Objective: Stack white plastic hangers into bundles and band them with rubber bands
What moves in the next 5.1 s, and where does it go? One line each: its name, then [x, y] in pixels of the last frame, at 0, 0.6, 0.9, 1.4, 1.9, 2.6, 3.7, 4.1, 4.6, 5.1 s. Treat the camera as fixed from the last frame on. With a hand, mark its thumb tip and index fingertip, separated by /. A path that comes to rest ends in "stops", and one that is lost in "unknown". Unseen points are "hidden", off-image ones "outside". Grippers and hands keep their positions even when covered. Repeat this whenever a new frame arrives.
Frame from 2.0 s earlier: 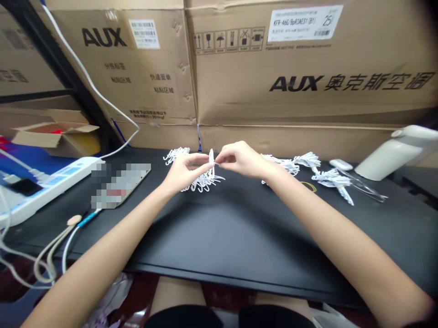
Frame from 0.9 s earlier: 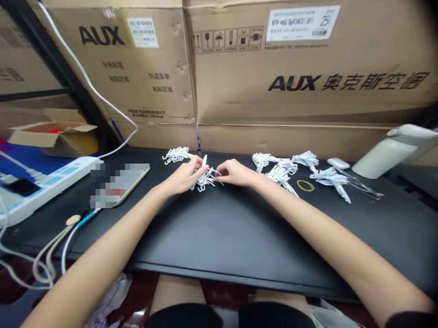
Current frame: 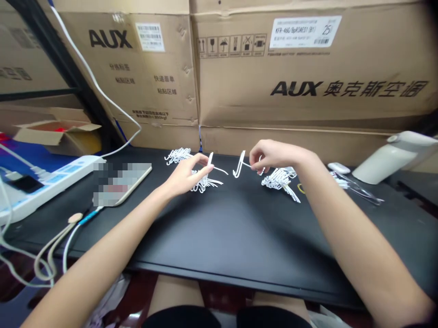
stack of white plastic hangers: [211, 164] [219, 173] [220, 175] [218, 171] [211, 166] [205, 160] [217, 171] [220, 173] [217, 171] [217, 170]
white plastic hanger: [240, 164] [227, 172] hidden hidden hidden hidden hidden hidden hidden hidden
white plastic hanger: hidden hidden hidden hidden hidden [208, 182] [244, 164] [228, 172] hidden hidden
left hand: [213, 167]/[212, 167] [223, 179]/[223, 175] [223, 180]/[222, 174] [221, 175]/[219, 170] [215, 169]/[214, 163] [209, 158]/[208, 159] [221, 176]/[220, 169] [222, 180]/[223, 170] [220, 174]/[219, 168] [219, 171]/[219, 165]
right hand: [256, 171]/[256, 172] [243, 176]/[243, 179] [238, 179]/[239, 182] [237, 176]/[235, 179] [227, 164]/[227, 171] [219, 181]/[217, 183] [258, 172]/[257, 173] [244, 179]/[242, 181] [237, 176]/[234, 178] [232, 174]/[230, 178]

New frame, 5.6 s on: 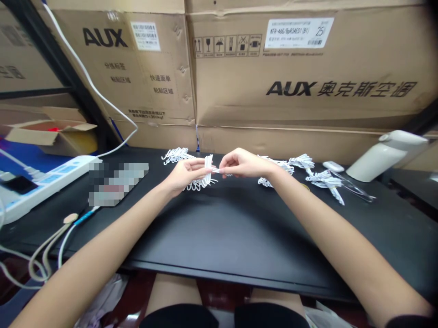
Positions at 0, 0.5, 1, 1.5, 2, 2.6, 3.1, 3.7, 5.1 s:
stack of white plastic hangers: [209, 167] [196, 154] [198, 158] [208, 168] [208, 168] [211, 169] [208, 166] [204, 164] [204, 164]
white plastic hanger: hidden [201, 180] [228, 180] [230, 160] [218, 168] hidden hidden hidden hidden
left hand: [212, 169]/[213, 163] [199, 155]/[199, 153] [202, 158]/[203, 156] [212, 171]/[213, 165] [213, 172]/[214, 165] [213, 173]/[215, 166] [211, 168]/[213, 162] [208, 165]/[207, 160] [209, 167]/[208, 160]
right hand: [221, 169]/[222, 175] [214, 181]/[211, 182] [242, 183]/[241, 184] [247, 166]/[246, 167] [234, 173]/[233, 176] [228, 175]/[227, 178] [224, 172]/[223, 174] [219, 159]/[221, 164] [247, 162]/[244, 166]

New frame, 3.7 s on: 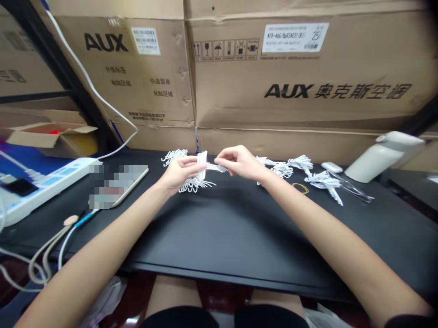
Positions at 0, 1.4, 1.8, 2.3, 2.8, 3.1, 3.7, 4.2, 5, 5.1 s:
stack of white plastic hangers: [203, 165] [203, 165] [205, 167] [208, 169] [207, 166] [207, 167] [204, 167] [201, 169] [190, 169] [188, 167]
white plastic hanger: hidden [224, 159] [226, 156] [212, 168] hidden hidden hidden hidden hidden hidden
left hand: [207, 166]/[206, 161] [208, 168]/[207, 161] [209, 172]/[209, 164] [211, 174]/[211, 165] [210, 171]/[210, 165] [210, 171]/[210, 166] [208, 164]/[210, 169] [206, 158]/[211, 162] [195, 155]/[200, 160] [191, 152]/[196, 157]
right hand: [218, 160]/[219, 165] [245, 163]/[242, 166] [245, 163]/[243, 165] [232, 175]/[229, 177] [223, 173]/[223, 175] [218, 175]/[219, 179] [215, 174]/[215, 179] [212, 175]/[213, 181] [213, 159]/[215, 174] [212, 168]/[215, 177]

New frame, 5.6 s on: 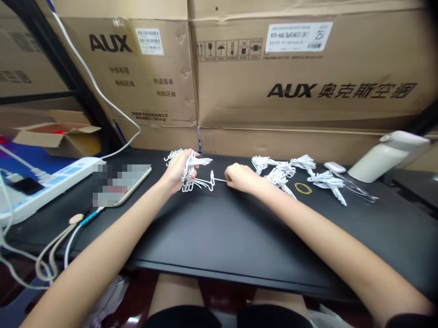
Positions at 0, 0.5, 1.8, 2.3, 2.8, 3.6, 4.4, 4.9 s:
stack of white plastic hangers: [191, 165] [197, 171] [220, 187] [224, 190] [224, 192] [190, 161] [211, 177] [219, 182]
white plastic hanger: [213, 179] [232, 177] hidden hidden hidden hidden hidden hidden
white plastic hanger: hidden hidden hidden hidden hidden [196, 182] [241, 175] [234, 179]
left hand: [193, 151]/[199, 156] [202, 155]/[205, 161] [228, 181]/[229, 181] [231, 183]/[233, 184] [235, 190]/[237, 185] [190, 147]/[194, 148] [220, 172]/[221, 167] [229, 181]/[228, 174]
right hand: [231, 181]/[229, 183] [246, 180]/[247, 183] [236, 198]/[237, 201] [233, 202]/[229, 208] [232, 204]/[229, 212] [204, 184]/[204, 186] [247, 179]/[250, 182] [240, 185]/[241, 187]

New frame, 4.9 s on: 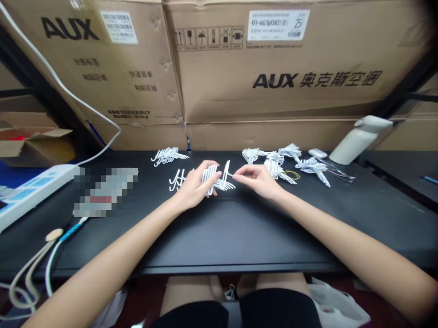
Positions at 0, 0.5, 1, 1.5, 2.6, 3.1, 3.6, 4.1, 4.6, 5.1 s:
stack of white plastic hangers: [212, 178] [216, 180] [216, 186] [201, 172] [203, 172] [210, 177] [211, 179] [215, 181] [214, 182] [219, 188]
white plastic hanger: [191, 176] [191, 176] [191, 176] hidden [237, 159] [225, 175] [215, 180] hidden hidden hidden
left hand: [222, 175]/[221, 168] [225, 176]/[223, 171] [226, 182]/[227, 177] [209, 161]/[211, 161] [212, 165]/[210, 161] [219, 174]/[219, 166] [221, 177]/[221, 169] [222, 177]/[223, 172] [225, 175]/[224, 171] [233, 189]/[234, 178]
right hand: [234, 178]/[235, 180] [228, 186]/[227, 189] [225, 191]/[224, 195] [231, 174]/[227, 184] [245, 169]/[246, 171] [235, 182]/[235, 184] [232, 186]/[230, 187] [229, 187]/[229, 190] [225, 191]/[222, 197] [226, 196]/[228, 212]

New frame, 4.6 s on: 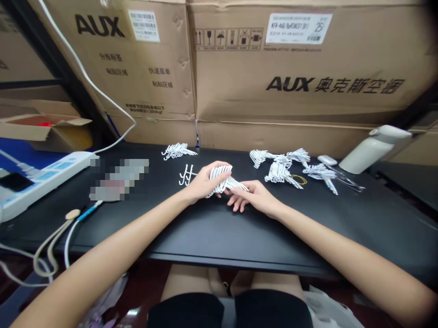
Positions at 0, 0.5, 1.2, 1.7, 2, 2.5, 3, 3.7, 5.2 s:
stack of white plastic hangers: [222, 179] [227, 185] [227, 188] [185, 149] [189, 153] [225, 179] [226, 179] [232, 185] [209, 166]
white plastic hanger: [190, 173] [190, 173] [190, 173] [188, 175] [208, 176] [247, 161] [236, 177] hidden hidden
white plastic hanger: [185, 173] [185, 173] [185, 173] [185, 173] [185, 173] [185, 173] [185, 173] [185, 173] [246, 155]
left hand: [234, 173]/[232, 169] [240, 187]/[241, 176] [237, 184]/[240, 176] [180, 137]/[188, 137] [185, 139]/[192, 140] [235, 177]/[234, 165] [235, 178]/[236, 165] [240, 186]/[243, 174] [219, 163]/[217, 154]
right hand: [232, 188]/[228, 194] [233, 193]/[234, 208] [236, 196]/[238, 218] [202, 177]/[200, 176] [221, 180]/[220, 182] [254, 172]/[254, 172] [244, 185]/[243, 186] [236, 196]/[235, 203] [252, 168]/[255, 170]

